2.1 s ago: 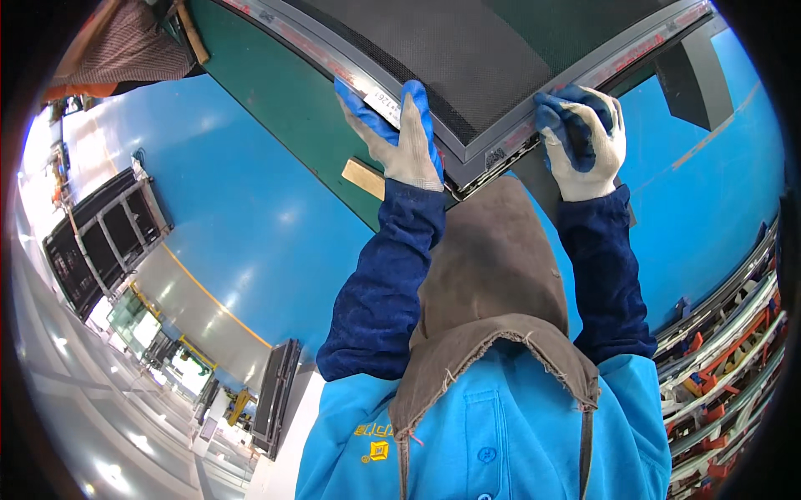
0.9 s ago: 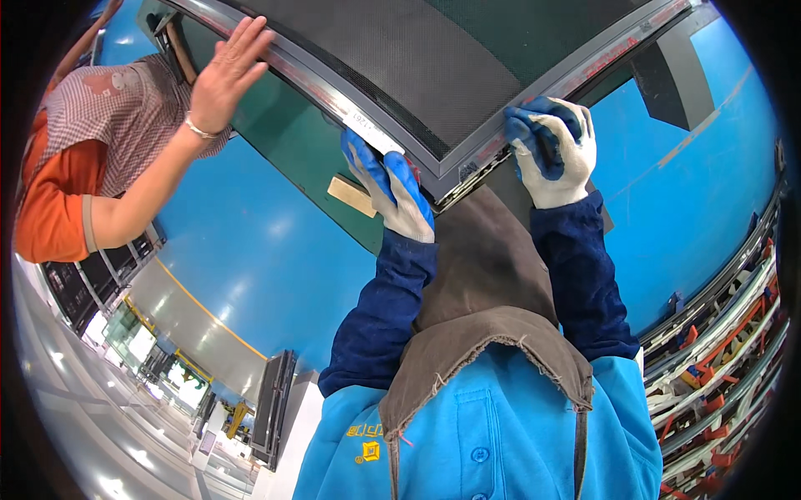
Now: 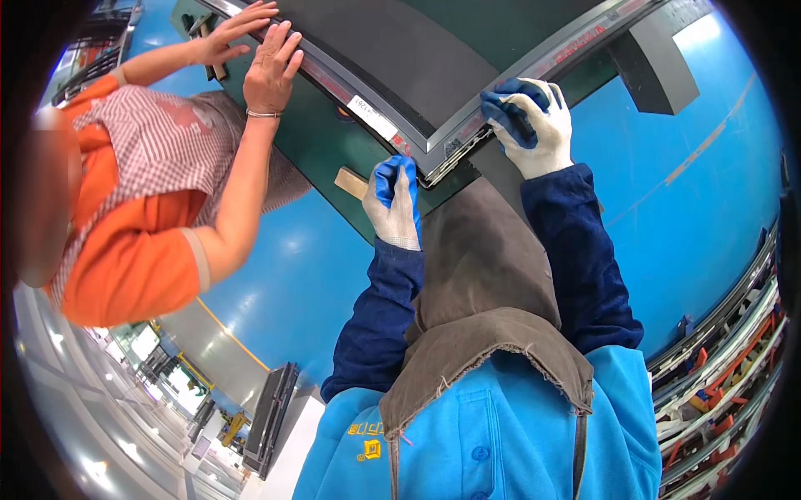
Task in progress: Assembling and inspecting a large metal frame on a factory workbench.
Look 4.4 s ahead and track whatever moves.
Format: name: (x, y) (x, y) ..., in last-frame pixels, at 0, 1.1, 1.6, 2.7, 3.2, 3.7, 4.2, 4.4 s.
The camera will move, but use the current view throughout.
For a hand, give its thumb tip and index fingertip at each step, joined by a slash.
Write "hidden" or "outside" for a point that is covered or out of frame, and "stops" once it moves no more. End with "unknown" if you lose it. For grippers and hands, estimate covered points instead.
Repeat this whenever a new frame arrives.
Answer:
large gray metal frame with mesh screen: (438, 44) outside (413, 49) (346, 24) outside outside outside outside
left hand: (404, 167)/(399, 163) (462, 109)/(445, 89) (484, 169)/(469, 153) (316, 139)/(302, 134) (380, 44)/(328, 28) unknown
right hand: (497, 120)/(501, 102) (401, 42)/(392, 28) (430, 99)/(420, 88) (369, 73)/(358, 58) (310, 11)/(303, 0) (451, 56)/(442, 35) (460, 58)/(449, 41) (468, 58)/(459, 41)

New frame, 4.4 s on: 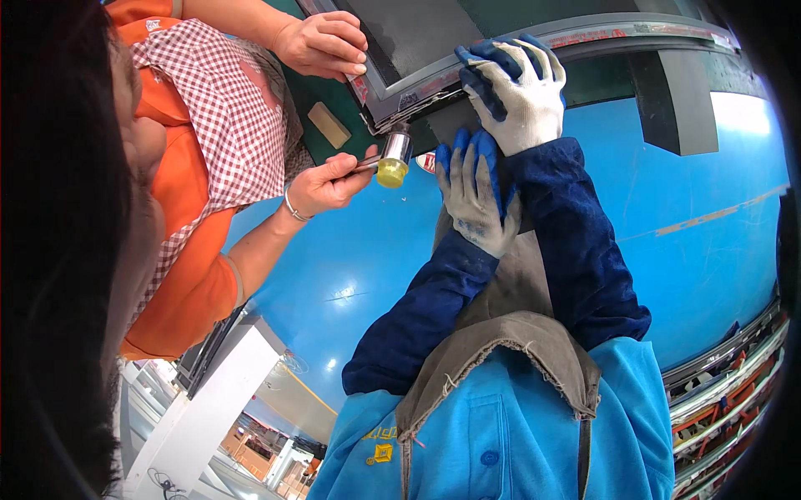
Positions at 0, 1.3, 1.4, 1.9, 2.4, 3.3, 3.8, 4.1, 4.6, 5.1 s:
large gray metal frame with mesh screen: (507, 19) outside outside outside outside outside outside outside (604, 25) outside
right hand: (469, 86)/(467, 69) (477, 78)/(475, 57) (476, 78)/(474, 56) (471, 78)/(468, 57) (470, 79)/(468, 57) (469, 81)/(465, 59) (483, 100)/(484, 72) (514, 143)/(517, 117) (560, 213)/(557, 201) (554, 214)/(543, 200)

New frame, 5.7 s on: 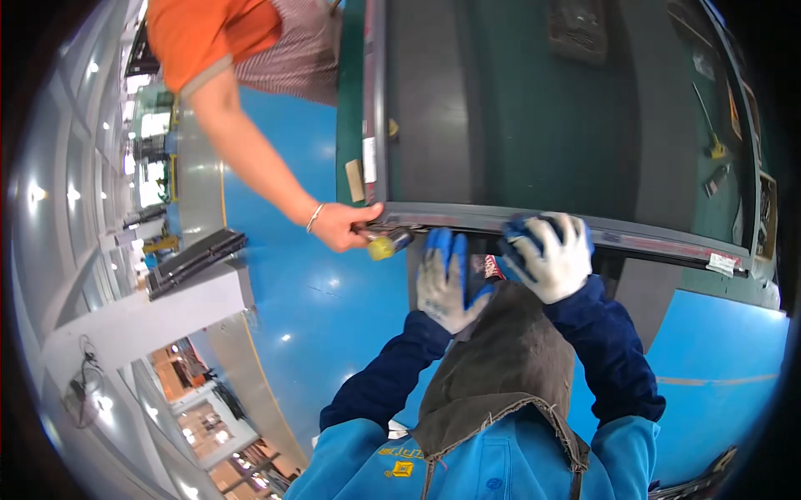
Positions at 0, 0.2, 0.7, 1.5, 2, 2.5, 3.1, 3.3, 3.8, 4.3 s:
large gray metal frame with mesh screen: (563, 81) (535, 73) (536, 92) (538, 108) (550, 140) (552, 145) stops
left hand: (491, 289)/(460, 239) (498, 289)/(472, 240) (513, 298)/(503, 248) (511, 300)/(503, 251) (509, 293)/(495, 244) stops
right hand: (520, 251)/(519, 234) (529, 226)/(534, 212) (564, 204)/(574, 198) (565, 208)/(569, 201) (558, 198)/(567, 194) (561, 196)/(568, 193) (558, 195)/(566, 193) stops

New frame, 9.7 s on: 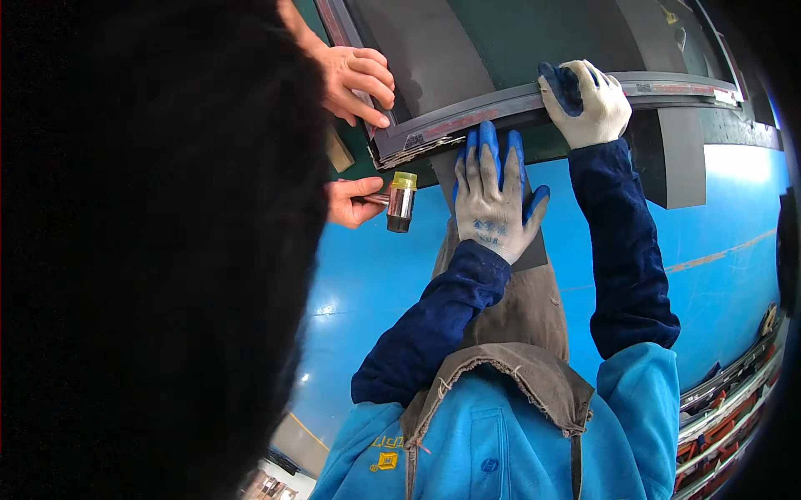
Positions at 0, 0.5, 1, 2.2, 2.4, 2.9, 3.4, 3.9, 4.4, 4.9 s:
large gray metal frame with mesh screen: (526, 32) (529, 33) (529, 33) (517, 32) (516, 37) (495, 50) (464, 43) outside outside outside
right hand: (540, 80)/(561, 71) (539, 81)/(558, 71) (539, 81)/(560, 73) (554, 81)/(570, 75) (558, 82)/(574, 77) (557, 95)/(571, 88) (433, 179)/(442, 150) (394, 184)/(402, 162) (399, 179)/(408, 163) (408, 190)/(422, 178)

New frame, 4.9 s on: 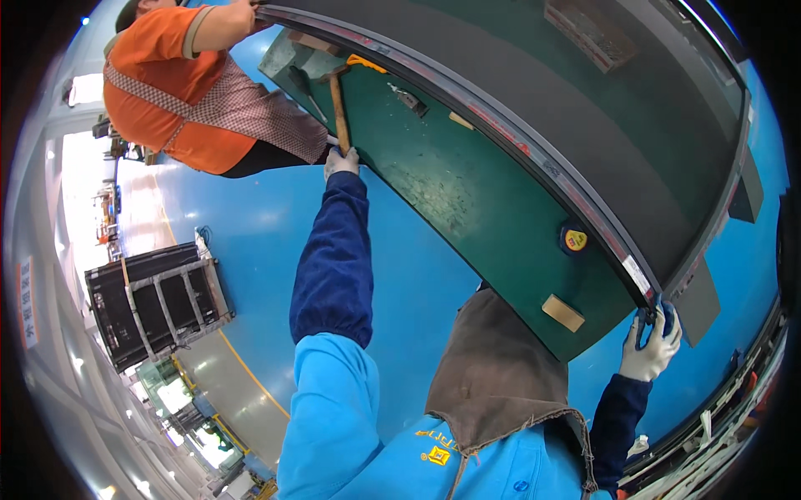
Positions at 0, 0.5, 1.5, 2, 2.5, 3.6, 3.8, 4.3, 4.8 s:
large gray metal frame with mesh screen: (601, 81) (606, 69) (615, 52) (612, 30) (609, 32) (607, 49) (605, 48) (635, 152) (635, 206)
left hand: (356, 152)/(344, 153) (558, 203)/(523, 167) (585, 197)/(555, 170) (572, 193)/(550, 168) (566, 196)/(546, 169) (572, 203)/(552, 175) (576, 202)/(553, 176) (580, 200)/(549, 171) (603, 203)/(575, 173)
right hand: (641, 321)/(657, 310) (632, 320)/(650, 302) (622, 311)/(645, 297) (622, 306)/(644, 296) (614, 303)/(635, 292) (630, 307)/(649, 301) (629, 310)/(648, 300) (638, 323)/(656, 306) (630, 323)/(652, 316)

